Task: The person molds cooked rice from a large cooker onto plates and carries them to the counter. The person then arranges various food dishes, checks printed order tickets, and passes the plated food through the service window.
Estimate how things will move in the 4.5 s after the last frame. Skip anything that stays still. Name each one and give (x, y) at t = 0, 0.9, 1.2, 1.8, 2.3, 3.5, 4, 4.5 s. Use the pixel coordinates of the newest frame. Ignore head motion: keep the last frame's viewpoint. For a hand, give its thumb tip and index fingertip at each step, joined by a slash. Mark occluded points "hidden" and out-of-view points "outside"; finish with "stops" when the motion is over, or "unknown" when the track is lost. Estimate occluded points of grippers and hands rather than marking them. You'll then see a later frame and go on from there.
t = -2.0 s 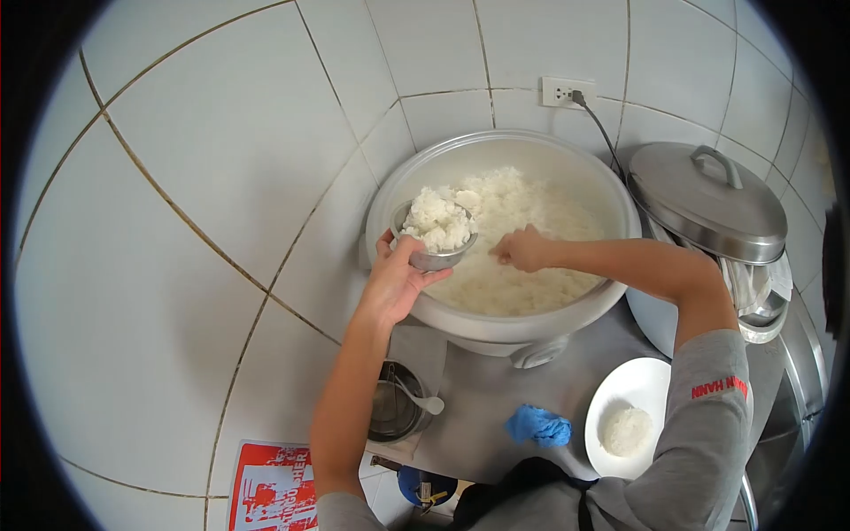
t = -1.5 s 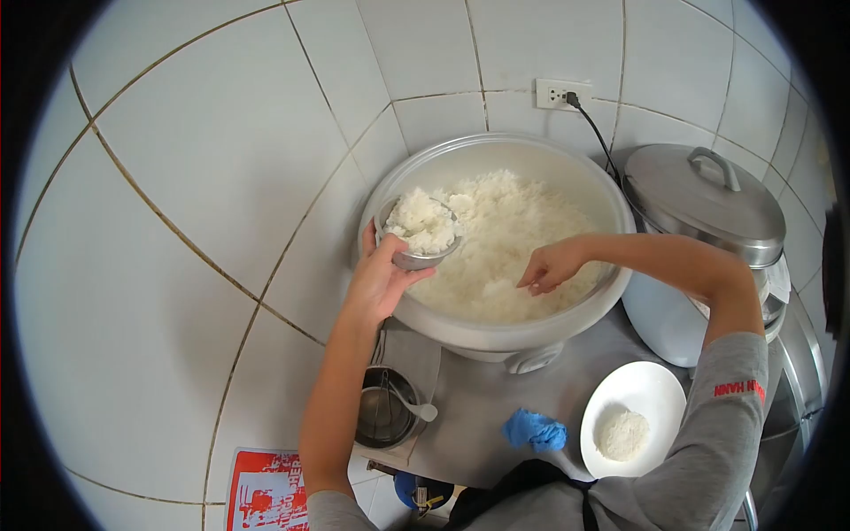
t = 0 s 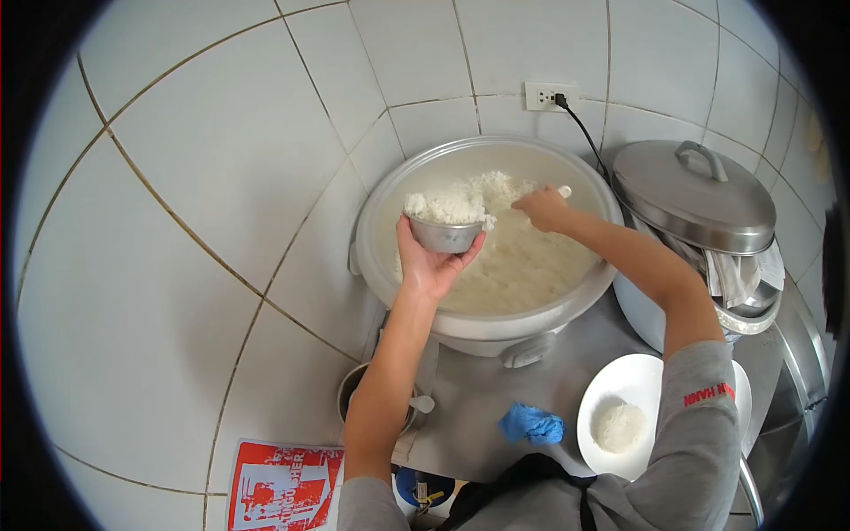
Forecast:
metal rice mold cup: (446, 226) (421, 236) (439, 228) (438, 233) (440, 232) (386, 246) (386, 257) (439, 249)
white rice paddle: (521, 202) (483, 172) (473, 145) (451, 211) (463, 197) (481, 293) (466, 214) (451, 212)
left hand: (407, 212)/(445, 205) (378, 224)/(420, 213) (394, 216)/(440, 205) (401, 211)/(440, 194) (398, 222)/(436, 201) (339, 238)/(377, 222) (343, 249)/(377, 233) (394, 236)/(445, 217)
right hand: (531, 214)/(516, 207) (521, 174)/(511, 164) (516, 162)/(502, 141) (480, 223)/(468, 210) (498, 205)/(486, 194) (496, 291)/(494, 292) (484, 213)/(485, 215) (498, 217)/(472, 201)

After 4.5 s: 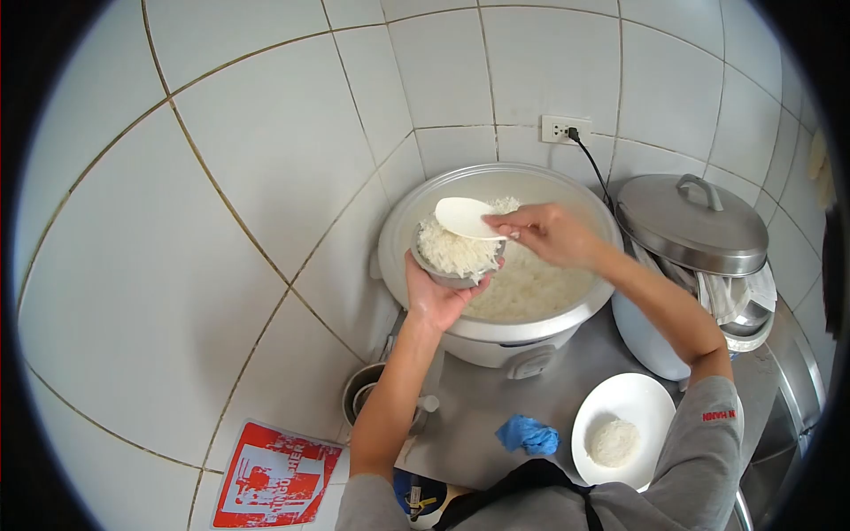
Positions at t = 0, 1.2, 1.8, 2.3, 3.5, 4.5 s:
metal rice mold cup: (458, 256) (430, 242) (417, 273) (287, 380) (712, 446) (701, 444)
white rice paddle: (475, 219) (522, 231) (430, 242) (391, 380) (400, 390) (400, 390)
left hand: (420, 241)/(465, 229) (397, 249)/(403, 224) (375, 280)/(398, 245) (249, 407)/(262, 366) (687, 476)/(680, 480) (706, 445)/(705, 423)
right hand: (513, 230)/(492, 214) (520, 226)/(516, 239) (459, 257)/(445, 246) (418, 380)/(411, 373) (705, 462)/(719, 440) (732, 431)/(719, 433)

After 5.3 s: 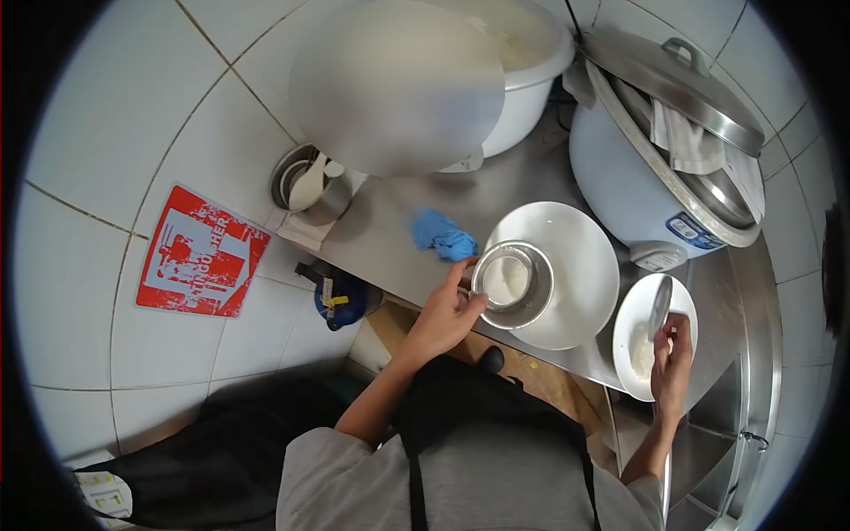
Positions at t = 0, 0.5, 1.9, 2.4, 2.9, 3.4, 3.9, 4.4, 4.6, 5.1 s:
metal rice mold cup: (513, 284) (289, 194) (274, 168) (276, 175) (291, 181) (310, 189) hidden hidden hidden hidden
white rice paddle: (309, 183) (309, 183) (309, 183) (317, 162) (321, 156) (328, 149) hidden hidden hidden hidden
steel rice cooker lid: (675, 86) (675, 86) (451, 39) (458, 26) (458, 26) (458, 26) (458, 26) hidden hidden hidden
round white plate: (555, 273) (555, 273) (555, 273) (555, 273) (555, 273) (555, 273) (555, 273) (555, 273) (594, 320) (665, 459)
round white plate: (651, 336) (651, 336) (651, 336) (651, 336) (651, 336) (651, 336) (656, 342) (649, 362) (657, 433) outside
flat metal mold base disc: (660, 307) (291, 192) (276, 167) (277, 175) (291, 181) (308, 190) hidden hidden hidden hidden
left hand: (484, 295)/(475, 260) (262, 212)/(261, 194) (283, 213)/(280, 197) (296, 202)/(288, 192) (288, 199)/(287, 177) (425, 229)/(438, 206) (478, 300)/(470, 296) (567, 346)/(565, 352) (596, 388)/(592, 391) (641, 497)/(643, 490)
right hand: (658, 337)/(665, 331) (316, 145)/(317, 129) outside (319, 147)/(313, 143) (293, 165)/(298, 159) (426, 234)/(437, 223) (631, 395)/(611, 402) (628, 415)/(622, 409) (624, 480)/(621, 475) outside

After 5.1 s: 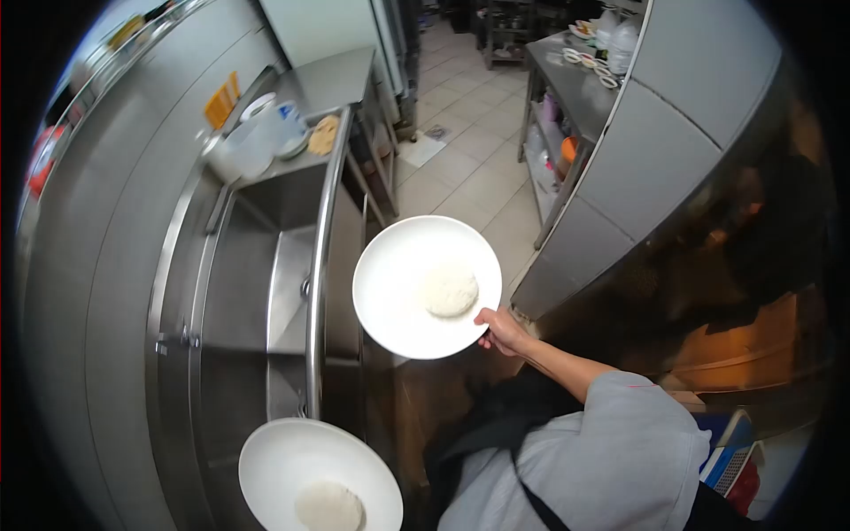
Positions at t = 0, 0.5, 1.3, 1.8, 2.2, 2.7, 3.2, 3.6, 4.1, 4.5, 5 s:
round white plate: (320, 483) (412, 145) (413, 46) (323, 57) (321, 61) (316, 62) hidden hidden hidden (337, 49) (337, 49)
round white plate: (426, 287) (515, 74) (492, 28) (385, 32) (375, 36) (366, 46) (361, 48) (358, 50) (355, 54) stops
green cloth: hidden hidden (596, 45) (596, 45) (596, 45) (596, 45) (596, 45) (596, 45) (598, 45) (558, 23) (592, 45)
left hand: (371, 529)/(364, 520) (389, 178)/(382, 173) (402, 59)/(401, 64) (322, 73)/(324, 75) (319, 79)/(321, 82) (313, 82)/(314, 83) (374, 28)/(366, 27) (447, 60)/(443, 62) (545, 31)/(549, 37) (552, 17)/(558, 27) (579, 34)/(582, 37)
right hand: (477, 321)/(471, 324) (530, 134)/(526, 137) (509, 58)/(512, 63) (395, 46)/(392, 51) (385, 45)/(382, 49) (378, 50)/(377, 53) (365, 51)/(374, 56) (500, 24)/(501, 26) (593, 46)/(596, 47) (557, 24)/(558, 28) (593, 45)/(598, 46)

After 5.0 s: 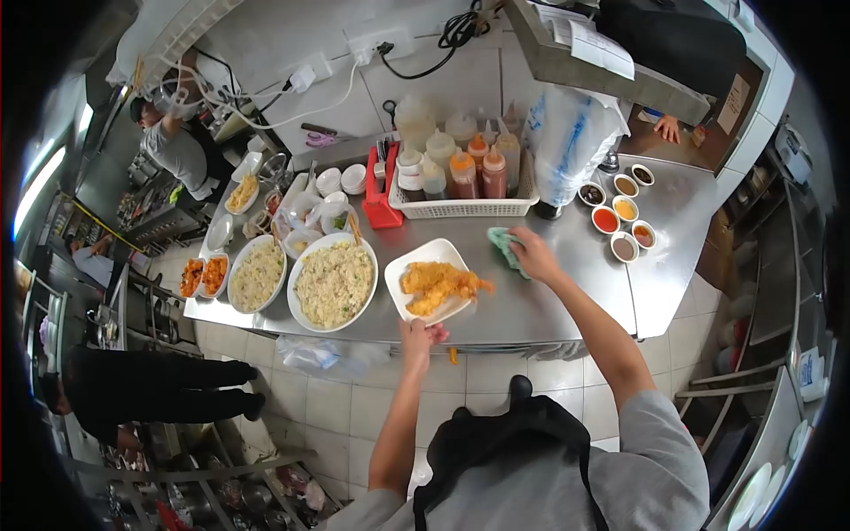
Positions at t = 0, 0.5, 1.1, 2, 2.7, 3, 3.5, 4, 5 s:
green cloth: (507, 248) (496, 258) (545, 297) (566, 303) (593, 319) (590, 311) (573, 285) (527, 274) (527, 274)
square white dish of fried shrimp: (430, 281) (482, 292) (493, 263) (478, 245) stops
square white dish of orange-sauced food: (214, 276) (214, 276) (214, 276) (214, 276) (214, 276) (214, 276) (214, 276) (211, 272) (184, 281)
left hand: (420, 318)/(422, 311) (452, 329)/(456, 320) (464, 300)/(470, 294) (484, 309)/(491, 311) (593, 305)/(584, 298) (589, 298)/(573, 282) (300, 364)/(304, 356) (212, 290)/(219, 291) (180, 311)/(185, 308)
right hand: (512, 245)/(510, 232) (490, 240)/(474, 241) (554, 286)/(536, 276) (557, 314)/(558, 297) (597, 324)/(592, 297) (601, 324)/(596, 296) (593, 291)/(585, 274) (332, 198)/(338, 197) (272, 222)/(274, 222)

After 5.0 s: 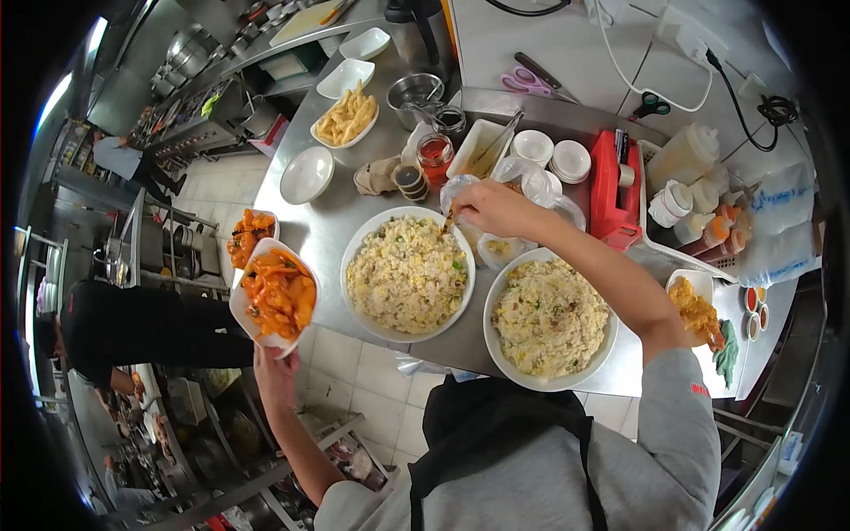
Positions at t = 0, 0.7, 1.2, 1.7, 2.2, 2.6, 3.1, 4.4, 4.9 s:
square white dish of orange-sauced food: (275, 295) (334, 285) (380, 227) (401, 191) (390, 184) (317, 233) (276, 276) (284, 283) (288, 284)
left hand: (264, 339)/(269, 327) (322, 330)/(330, 309) (356, 268)/(369, 260) (377, 228)/(386, 221) (369, 221)/(377, 216) (308, 271)/(314, 267) (280, 312)/(284, 300) (282, 316)/(286, 299) (288, 315)/(293, 304)
right hand: (475, 210)/(471, 206) (481, 215)/(484, 212) (479, 196)/(483, 196) (394, 167)/(393, 160) (448, 146)/(445, 139) (480, 213)/(483, 213) (482, 207)/(484, 205) (225, 225)/(225, 227) (230, 238)/(231, 238)

